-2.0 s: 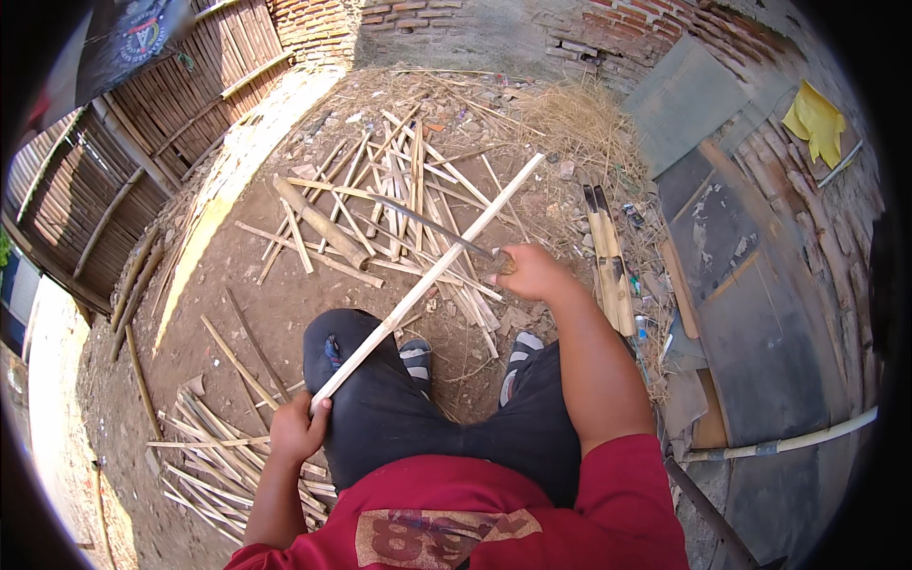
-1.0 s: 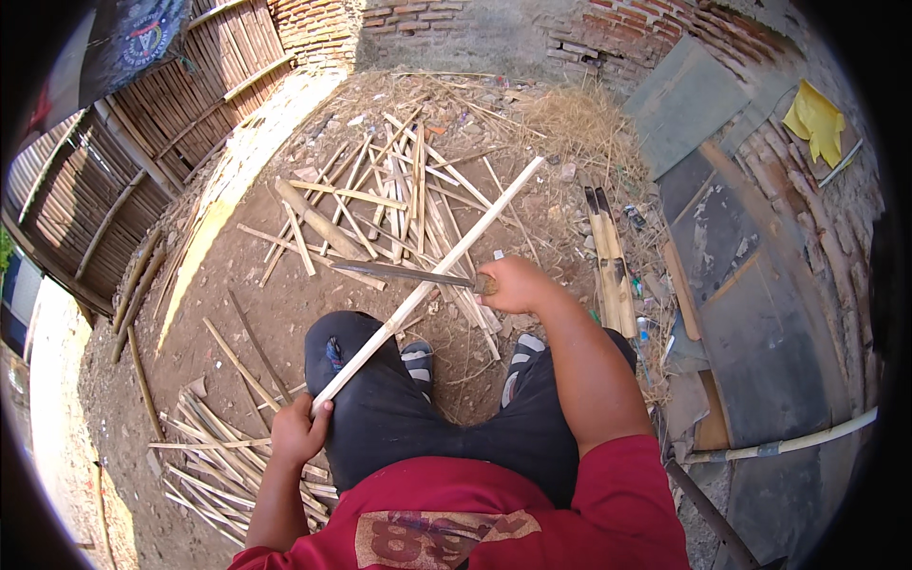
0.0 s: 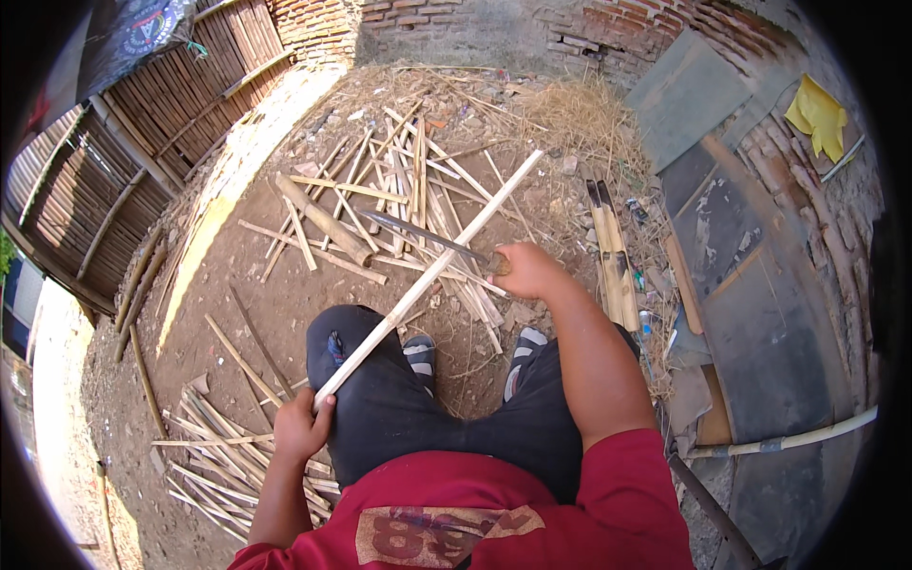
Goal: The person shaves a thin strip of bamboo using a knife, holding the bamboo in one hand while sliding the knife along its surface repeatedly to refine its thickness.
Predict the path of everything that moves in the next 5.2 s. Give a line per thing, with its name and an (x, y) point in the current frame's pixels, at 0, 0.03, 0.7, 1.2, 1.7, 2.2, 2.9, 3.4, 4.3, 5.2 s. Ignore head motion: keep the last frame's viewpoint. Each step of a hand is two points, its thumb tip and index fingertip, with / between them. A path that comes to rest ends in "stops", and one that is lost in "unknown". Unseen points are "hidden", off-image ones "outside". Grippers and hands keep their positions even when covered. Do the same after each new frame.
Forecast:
long knife with wooden handle: (442, 241) (442, 240) (440, 240) (442, 240) (444, 240) (420, 270) (448, 227) (473, 207) (442, 242) (446, 239)

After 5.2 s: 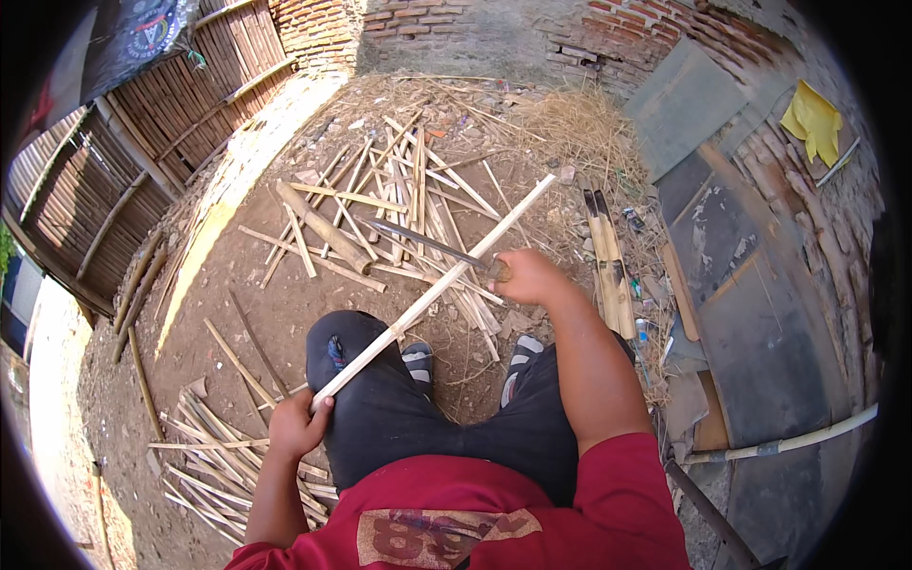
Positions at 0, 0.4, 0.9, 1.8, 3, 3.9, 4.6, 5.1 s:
long knife with wooden handle: (445, 248) (438, 255) (437, 255) (429, 264) (443, 255) (451, 245) (439, 254) (436, 254)

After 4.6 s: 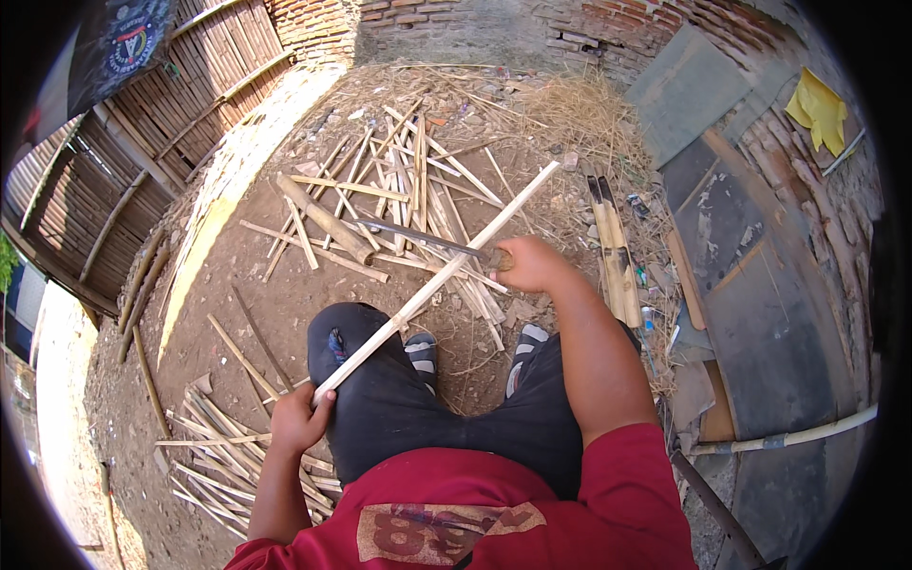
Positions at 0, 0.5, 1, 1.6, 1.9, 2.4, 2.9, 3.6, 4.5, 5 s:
long knife with wooden handle: (439, 242) (436, 243) (466, 212) (432, 266) (442, 231) (430, 266) (440, 244) (497, 173) (426, 254) (385, 202)
pale bamboo strip: (436, 281) (436, 280) (437, 275) (438, 280) (439, 275) (429, 285) (424, 284) (424, 274) (427, 266) (403, 223)
left hand: (332, 392)/(313, 406) (331, 393)/(312, 405) (332, 393)/(314, 405) (331, 394)/(314, 406) (332, 394)/(314, 407) (315, 413)/(303, 429) (313, 416)/(303, 434) (317, 415)/(304, 433) (325, 411)/(315, 430) (308, 394)/(301, 413)
right hand: (495, 279)/(496, 254) (494, 280)/(498, 255) (509, 261)/(516, 236) (495, 284)/(494, 253) (500, 269)/(505, 241) (497, 277)/(500, 248) (502, 280)/(502, 252) (529, 233)/(537, 214) (491, 276)/(493, 248) (452, 240)/(457, 210)

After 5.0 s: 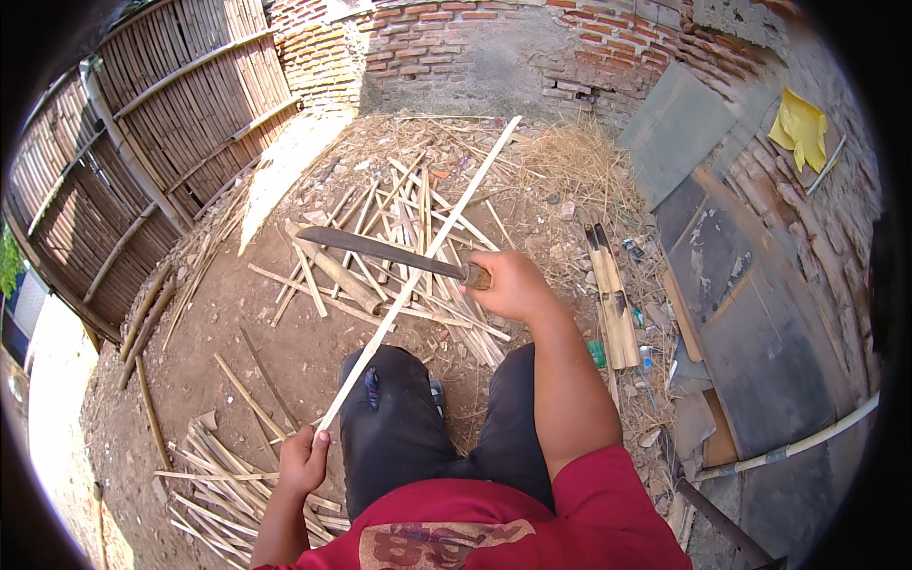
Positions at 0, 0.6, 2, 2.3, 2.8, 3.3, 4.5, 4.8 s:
long knife with wooden handle: (402, 256) (411, 250) (481, 257) (447, 324) (433, 357) (452, 341) (452, 282) (461, 306)
pale bamboo strip: (416, 275) (431, 264) (479, 276) (480, 306) (460, 321) (472, 315) stops
left hand: (326, 432)/(318, 450) (334, 435)/(323, 454) (357, 379)/(337, 394) (357, 404)/(337, 417) (362, 434)/(343, 449) (371, 428)/(352, 442) (371, 437)/(358, 455) (371, 435)/(354, 453)
right hand: (463, 291)/(467, 264) (487, 281)/(494, 251) (527, 294)/(537, 279) (512, 337)/(520, 319) (495, 368)/(494, 342) (508, 355)/(508, 330) (505, 310)/(507, 289) (515, 329)/(519, 309)

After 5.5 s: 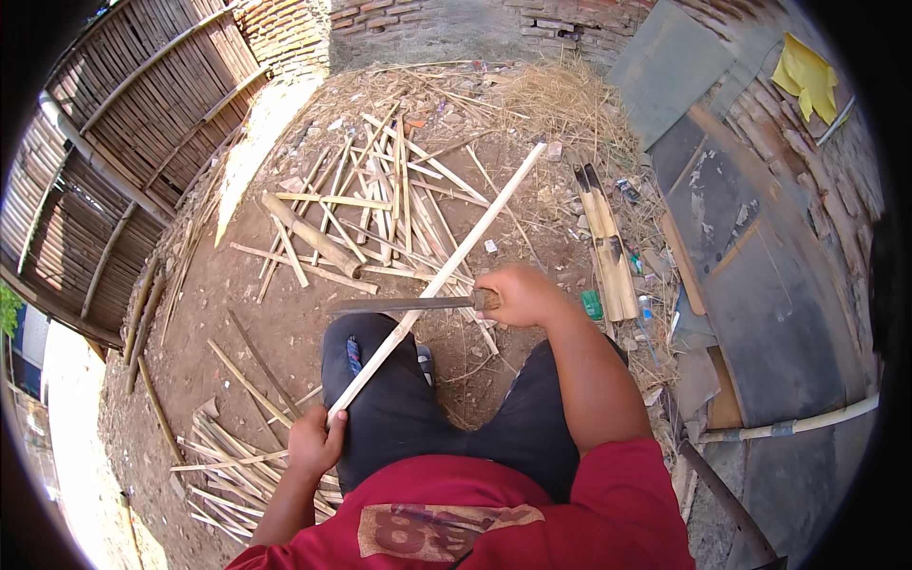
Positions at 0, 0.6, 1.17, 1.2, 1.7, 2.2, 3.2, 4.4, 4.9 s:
long knife with wooden handle: (420, 304) (424, 286) (433, 271) (482, 231) (467, 236) (444, 253) (446, 253) (414, 305) (440, 249)
right hand: (483, 314)/(486, 290) (486, 310)/(485, 290) (493, 289)/(497, 269) (500, 274)/(507, 256) (498, 289)/(504, 269) (501, 290)/(502, 268) (503, 292)/(504, 266) (496, 311)/(485, 285) (491, 292)/(492, 276)

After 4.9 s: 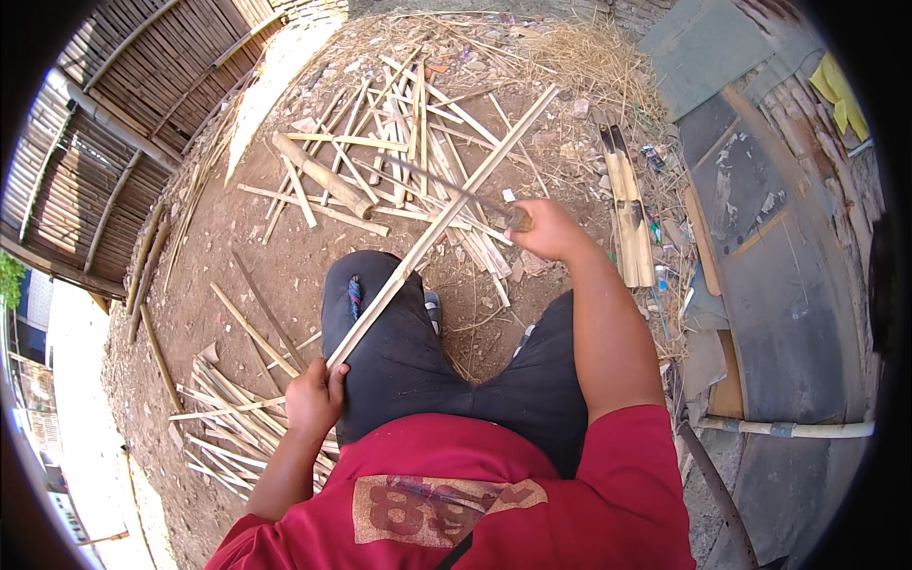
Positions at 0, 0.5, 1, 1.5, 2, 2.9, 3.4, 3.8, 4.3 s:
long knife with wooden handle: (459, 190) (596, 139) (582, 138) (613, 130) (614, 133) (605, 140) (591, 139) (581, 133) (575, 149)
pale bamboo strip: (436, 228) (229, 282) (256, 354) hidden hidden hidden hidden hidden hidden
yellowish bamboo strip: (416, 110) (416, 110) (416, 110) (416, 110) (416, 110) (418, 100) (373, 124) (375, 201) (379, 196)
left hand: (345, 367)/(325, 379) (256, 383)/(262, 397) (287, 408)/(265, 412) (328, 262)/(313, 256) (391, 185)/(374, 177) (416, 149)/(413, 159) (304, 209)/(297, 216) (314, 308)/(322, 316) (337, 267)/(327, 281)
right hand: (510, 239)/(512, 222) (571, 181)/(579, 184) (562, 186)/(568, 187) (579, 169)/(588, 175) (581, 170)/(590, 177) (577, 183)/(585, 187) (561, 184)/(570, 188) (555, 179)/(563, 184) (555, 191)/(562, 192)

